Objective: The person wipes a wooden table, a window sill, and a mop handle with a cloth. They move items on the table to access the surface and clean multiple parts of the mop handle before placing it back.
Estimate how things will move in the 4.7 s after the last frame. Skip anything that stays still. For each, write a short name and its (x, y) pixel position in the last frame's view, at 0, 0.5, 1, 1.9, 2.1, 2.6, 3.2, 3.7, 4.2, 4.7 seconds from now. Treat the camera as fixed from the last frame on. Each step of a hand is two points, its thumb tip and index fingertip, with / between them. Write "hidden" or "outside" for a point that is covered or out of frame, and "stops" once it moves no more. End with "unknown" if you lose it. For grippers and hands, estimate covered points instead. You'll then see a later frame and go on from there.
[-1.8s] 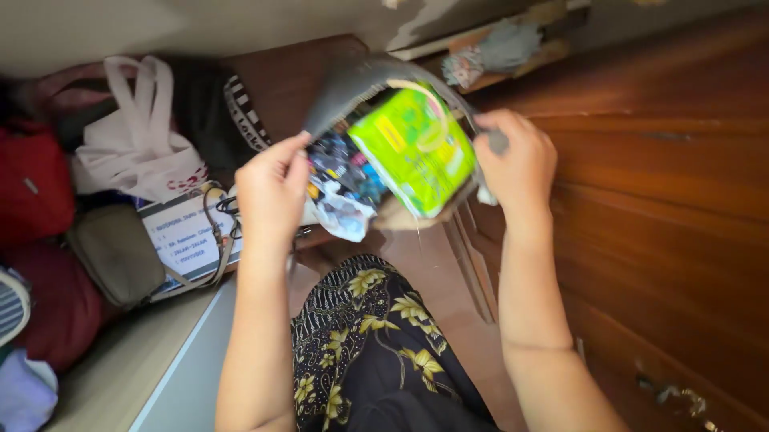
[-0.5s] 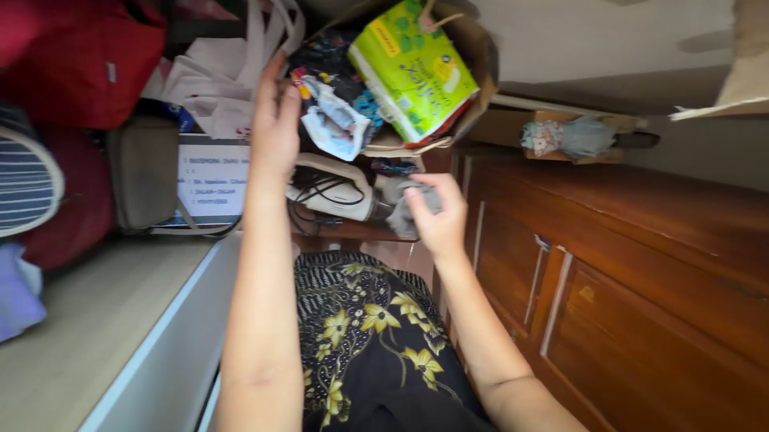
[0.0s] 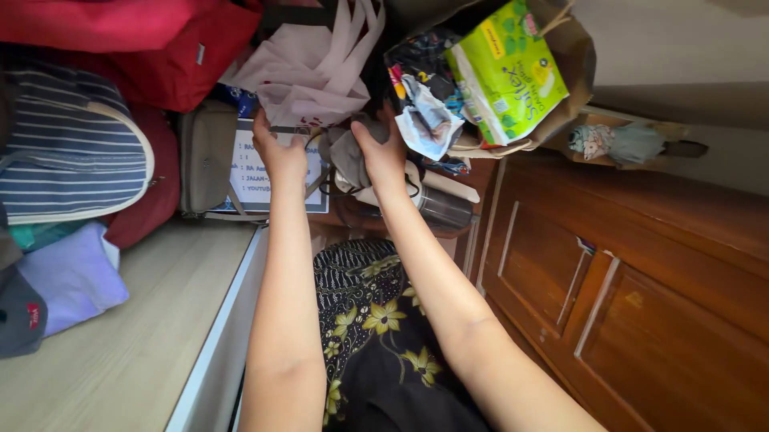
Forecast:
grey cleaning cloth: (351, 156) (336, 163) (349, 147) (332, 120) (340, 156) (251, 120) (241, 147) (247, 139) (180, 188) (230, 206)
pale pink tote bag with red print: (306, 74) (309, 97) (302, 34) (330, 45) (341, 54) (308, 47) stops
olive-grey purse with strap: (207, 158) (207, 158) (207, 158) (207, 158) (207, 158) (207, 158) (194, 148) (198, 144) (223, 126) (220, 134)
left hand: (297, 139)/(260, 110) (278, 132)/(300, 124) (283, 40)/(283, 21) (318, 64)/(300, 66) (318, 98)/(289, 79) (260, 214)/(221, 221) (207, 184)/(168, 192) (213, 182)/(195, 188) (278, 202)/(257, 190) (240, 215)/(241, 205)
right hand: (353, 129)/(384, 104) (344, 126)/(343, 114) (352, 130)/(353, 107) (337, 94)/(342, 59) (340, 133)/(346, 120) (258, 148)/(241, 114) (261, 167)/(236, 163) (260, 149)/(245, 135) (197, 202)/(183, 197) (252, 215)/(239, 203)

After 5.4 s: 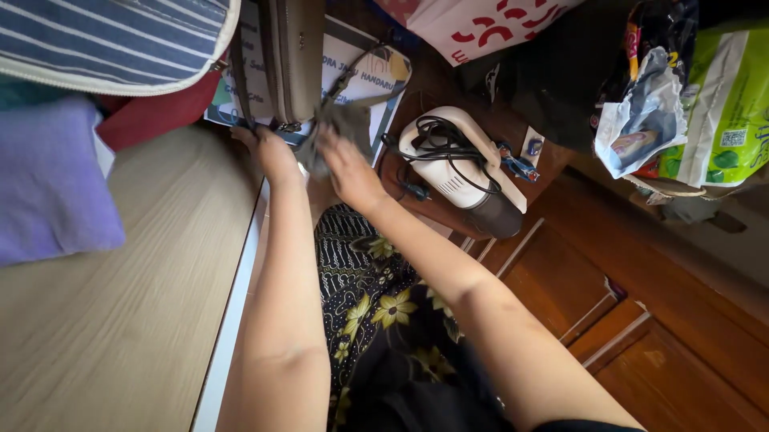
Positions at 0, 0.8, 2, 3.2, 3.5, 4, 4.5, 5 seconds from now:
grey cleaning cloth: (334, 134) (313, 158) (329, 151) (161, 181) (169, 133) (213, 172) (211, 140) (209, 112)
left hand: (262, 127)/(235, 129) (247, 127)/(217, 104) (243, 116)/(237, 110) (269, 176)/(257, 163) (267, 193)/(244, 178) (261, 192)/(254, 173) (267, 189)/(253, 170) (263, 183)/(247, 167)
right hand: (334, 170)/(318, 143) (327, 188)/(299, 166) (350, 172)/(337, 153) (218, 189)/(192, 169) (194, 147)/(156, 125) (236, 185)/(223, 174) (198, 53)/(185, 32) (215, 121)/(215, 76)

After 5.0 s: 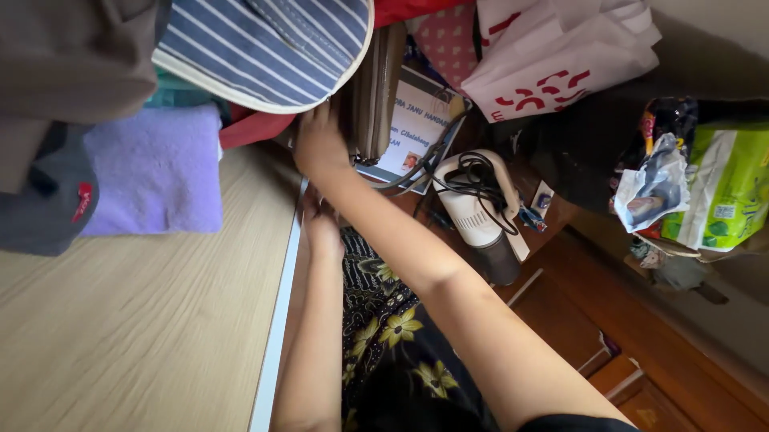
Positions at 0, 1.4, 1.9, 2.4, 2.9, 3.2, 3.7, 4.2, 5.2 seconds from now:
grey cleaning cloth: (300, 130) outside hidden hidden hidden hidden outside outside outside
left hand: (331, 198)/(317, 181) (738, 421)/outside unknown
right hand: (303, 138)/(313, 102) outside unknown

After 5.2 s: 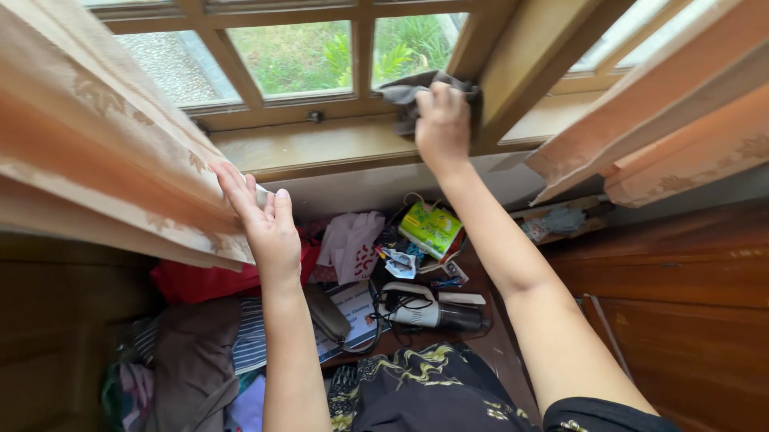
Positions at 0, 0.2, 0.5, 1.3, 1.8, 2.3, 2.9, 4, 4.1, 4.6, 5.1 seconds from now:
grey cleaning cloth: (423, 102) (433, 119) (432, 136) (550, 148) (561, 137) (676, 160) (763, 144) outside (758, 144) (690, 209) (627, 232)
peach leaf-patterned curtain: (102, 144) (126, 156) (169, 172) (260, 245) stops
peach leaf-patterned curtain: (667, 114) (667, 114) (667, 114) (667, 114) (667, 114) outside outside outside outside outside outside
left hand: (283, 196)/(216, 165) (294, 196)/(225, 166) (320, 201)/(259, 168) (524, 236)/(518, 192) (642, 209)/(654, 170) outside outside outside outside outside outside
right hand: (427, 120)/(422, 103) (435, 135)/(435, 118) (423, 153)/(436, 133) (547, 163)/(549, 147) (557, 171)/(556, 162) (690, 171)/(700, 157) (712, 171)/(726, 159) (728, 161)/(736, 149) (711, 174)/(715, 160) (701, 204)/(692, 191) (627, 222)/(613, 212)

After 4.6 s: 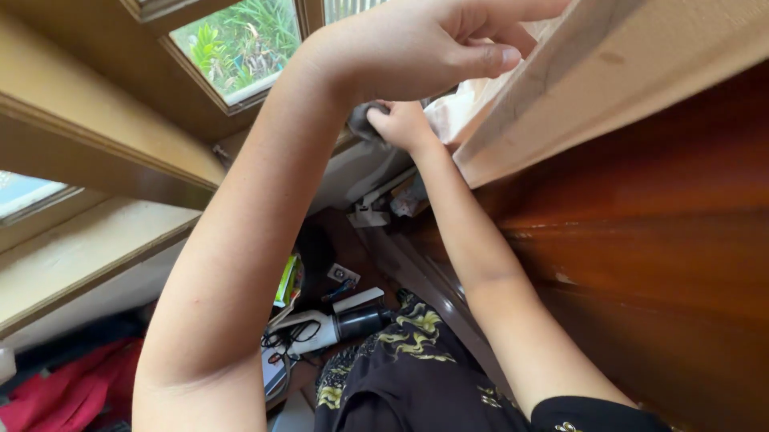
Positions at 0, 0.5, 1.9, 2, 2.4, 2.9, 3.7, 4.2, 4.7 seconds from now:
grey cleaning cloth: (367, 120) (341, 165) (453, 248) (445, 250) (443, 255) (443, 263) (420, 221) (415, 220) (405, 220)
peach leaf-patterned curtain: (589, 78) (514, 92) (421, 155) stops
white mop with tube handle: (384, 192) (384, 192) (384, 192) (384, 192) (384, 192) (384, 192) (445, 202) (436, 200) (424, 191)
left hand: (511, 54)/(532, 36) (461, 60)/(453, 74) (422, 263)/(394, 238) (426, 276)/(404, 253) (426, 294)/(416, 281) (420, 285)/(416, 274) (422, 278)/(410, 266) stops
right hand: (371, 112)/(358, 103) (333, 156)/(318, 153) (466, 250)/(459, 237) (466, 252)/(457, 244) (462, 254)/(456, 249) (441, 248)/(448, 243) (426, 208)/(420, 211) (419, 207)/(426, 201) (404, 210)/(409, 201)

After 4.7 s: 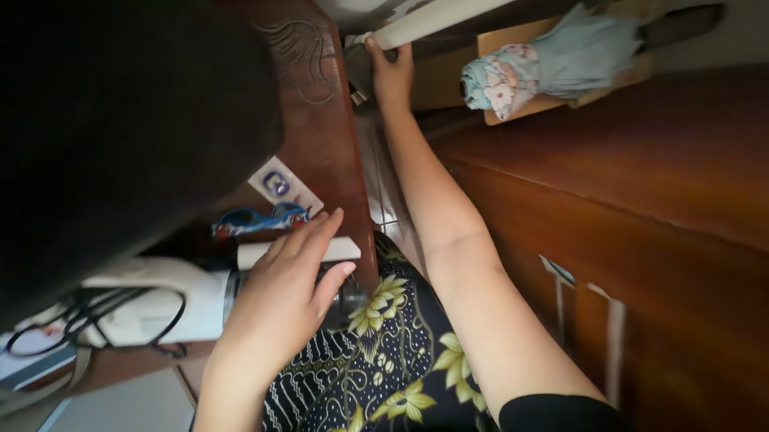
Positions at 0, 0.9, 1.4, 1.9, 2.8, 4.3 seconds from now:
grey cleaning cloth: (361, 66) (377, 208) outside hidden hidden hidden
left hand: (351, 269)/(333, 212) outside unknown
right hand: (369, 42)/(387, 25) (373, 175)/(384, 149) outside/(501, 389) unknown

